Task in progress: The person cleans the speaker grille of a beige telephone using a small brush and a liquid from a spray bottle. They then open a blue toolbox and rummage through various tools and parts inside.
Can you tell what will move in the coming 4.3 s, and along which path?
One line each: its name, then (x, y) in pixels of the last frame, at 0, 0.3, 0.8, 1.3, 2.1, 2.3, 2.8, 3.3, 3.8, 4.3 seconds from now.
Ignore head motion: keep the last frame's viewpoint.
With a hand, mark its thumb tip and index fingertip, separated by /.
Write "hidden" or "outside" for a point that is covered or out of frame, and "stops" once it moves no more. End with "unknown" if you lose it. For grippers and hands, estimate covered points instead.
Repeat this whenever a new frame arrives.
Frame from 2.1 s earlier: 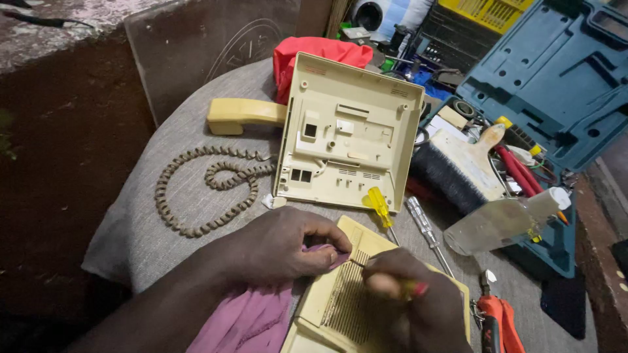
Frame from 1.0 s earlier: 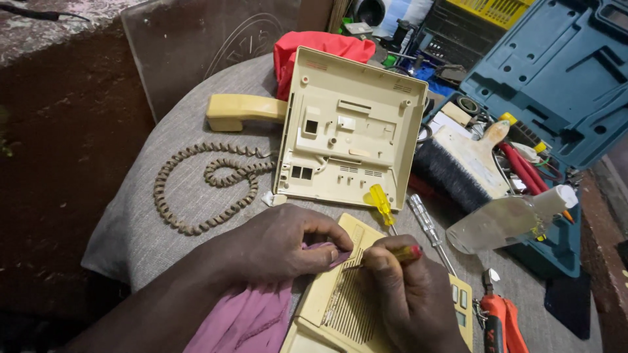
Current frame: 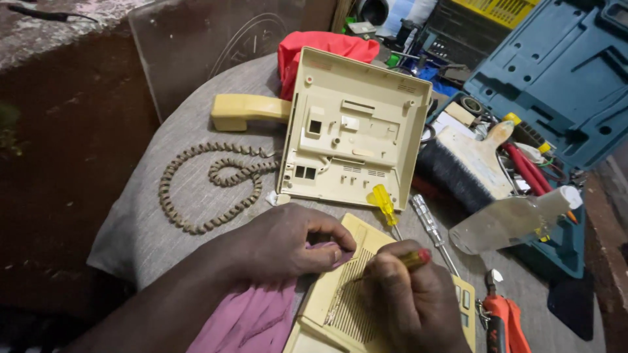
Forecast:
small screwdriver with red-capped yellow handle: (400, 263) (393, 256) (391, 269) (416, 283) (383, 302) (372, 315) (395, 280) (371, 310) (420, 258) (406, 255)
right hand: (387, 258)/(373, 279) (376, 253)/(368, 272) (375, 273)/(366, 279) (395, 279)/(373, 296) (358, 305)/(358, 321) (345, 314)/(349, 328) (379, 281)/(366, 300) (346, 313)/(343, 318) (407, 252)/(395, 278) (394, 254)/(377, 266)

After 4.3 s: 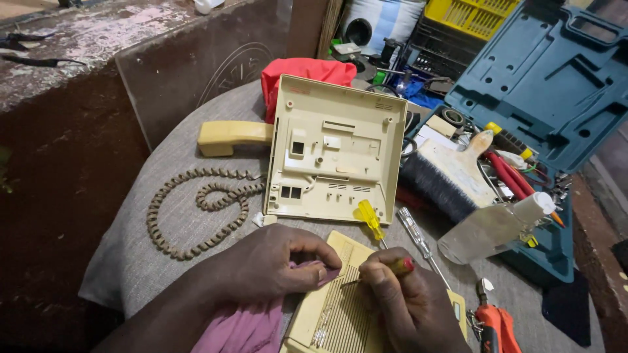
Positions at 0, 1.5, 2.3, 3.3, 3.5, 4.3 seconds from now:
small screwdriver with red-capped yellow handle: (389, 270) (410, 269) (385, 267) (385, 275) (370, 306) (393, 279)
pink cloth: (244, 327) (242, 336) (241, 337) stops
right hand: (376, 269)/(363, 281) (397, 260)/(376, 279) (374, 265)/(367, 276) (367, 273)/(364, 289) (351, 316)/(352, 324) (379, 276)/(368, 300)

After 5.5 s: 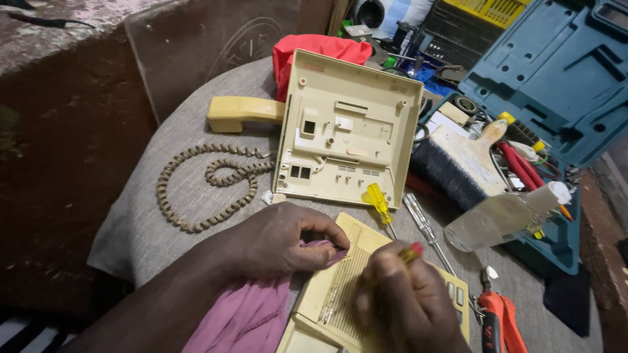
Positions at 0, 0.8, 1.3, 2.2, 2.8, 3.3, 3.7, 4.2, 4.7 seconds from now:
small screwdriver with red-capped yellow handle: (400, 258) (383, 291) (378, 297) outside (555, 249) (557, 343) outside outside (581, 340)
clear plastic bottle with white cap: (503, 219) (503, 219) (503, 219) (503, 219) (517, 213) (444, 330) (461, 339) (460, 343) (459, 329)
pink cloth: (246, 313) (245, 313) (246, 313) (267, 296) (255, 311) (248, 314) (248, 320) stops
left hand: (328, 256)/(346, 253) (327, 255)/(345, 255) (328, 254)/(346, 255) (341, 260)/(347, 260) (333, 260)/(350, 259) (322, 259)/(344, 260) (325, 262)/(348, 260) stops
right hand: (386, 254)/(369, 285) (360, 287)/(356, 298) (356, 298)/(352, 313) (617, 249)/(612, 244) (513, 233)/(523, 238) (506, 351)/(475, 314) outside/(493, 328) outside/(498, 333) (511, 349)/(484, 313)

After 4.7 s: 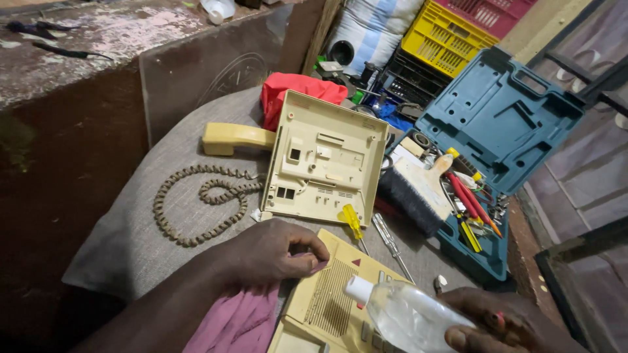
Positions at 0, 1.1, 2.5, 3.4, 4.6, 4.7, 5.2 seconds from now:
small screwdriver with red-capped yellow handle: (498, 320) (496, 332) hidden (479, 297) outside outside outside
clear plastic bottle with white cap: (412, 318) (405, 326) (416, 340) (410, 295) (401, 341) (403, 342) (410, 347)
right hand: (450, 330)/(432, 306) (484, 324)/(438, 311) (577, 347)/(551, 327) (434, 300)/(416, 288) outside/(427, 329) outside/(430, 329) outside/(433, 336)

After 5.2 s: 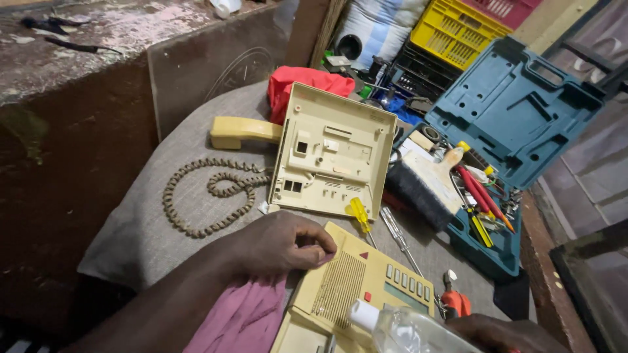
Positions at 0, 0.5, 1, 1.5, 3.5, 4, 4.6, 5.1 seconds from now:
small screwdriver with red-capped yellow handle: (514, 350) (517, 350) (532, 338) (500, 267) hidden (354, 346) (349, 332) (394, 273)
clear plastic bottle with white cap: (413, 334) (416, 334) (429, 320) (504, 237) (446, 225) stops
pink cloth: (244, 314) (241, 313) (241, 308) (250, 295) (242, 302) (240, 307) (236, 300) (239, 300)
left hand: (317, 256)/(331, 257) (314, 254)/(330, 254) (313, 254)/(329, 253) (323, 255)/(329, 255) (317, 253)/(327, 252) (314, 256)/(325, 250) (310, 251)/(317, 248) (310, 254)/(319, 253)
right hand: (455, 352)/(437, 324) (460, 351)/(439, 323) (474, 339)/(451, 315) (460, 254)/(468, 243) unknown

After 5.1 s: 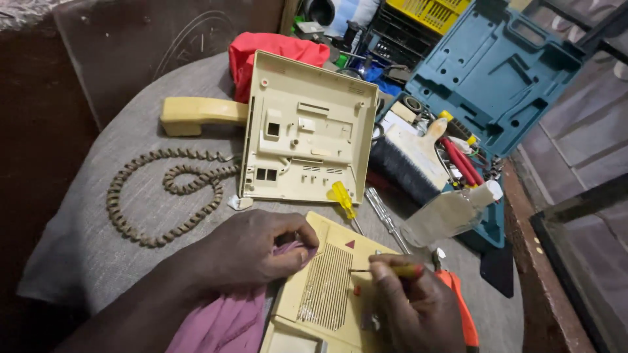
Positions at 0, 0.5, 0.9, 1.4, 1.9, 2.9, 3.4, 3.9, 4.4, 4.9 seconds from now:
small screwdriver with red-capped yellow handle: (394, 271) (390, 250) (393, 261) (392, 301) (386, 298) (387, 321) (391, 308) (393, 293) (389, 234) (383, 251)
right hand: (378, 266)/(368, 267) (379, 245)/(368, 255) (377, 263)/(369, 280) (377, 298)/(361, 320) (373, 297)/(363, 299) (368, 319)/(367, 326) (374, 302)/(364, 311) (370, 311)/(360, 291) (378, 233)/(369, 243) (371, 255)/(361, 262)

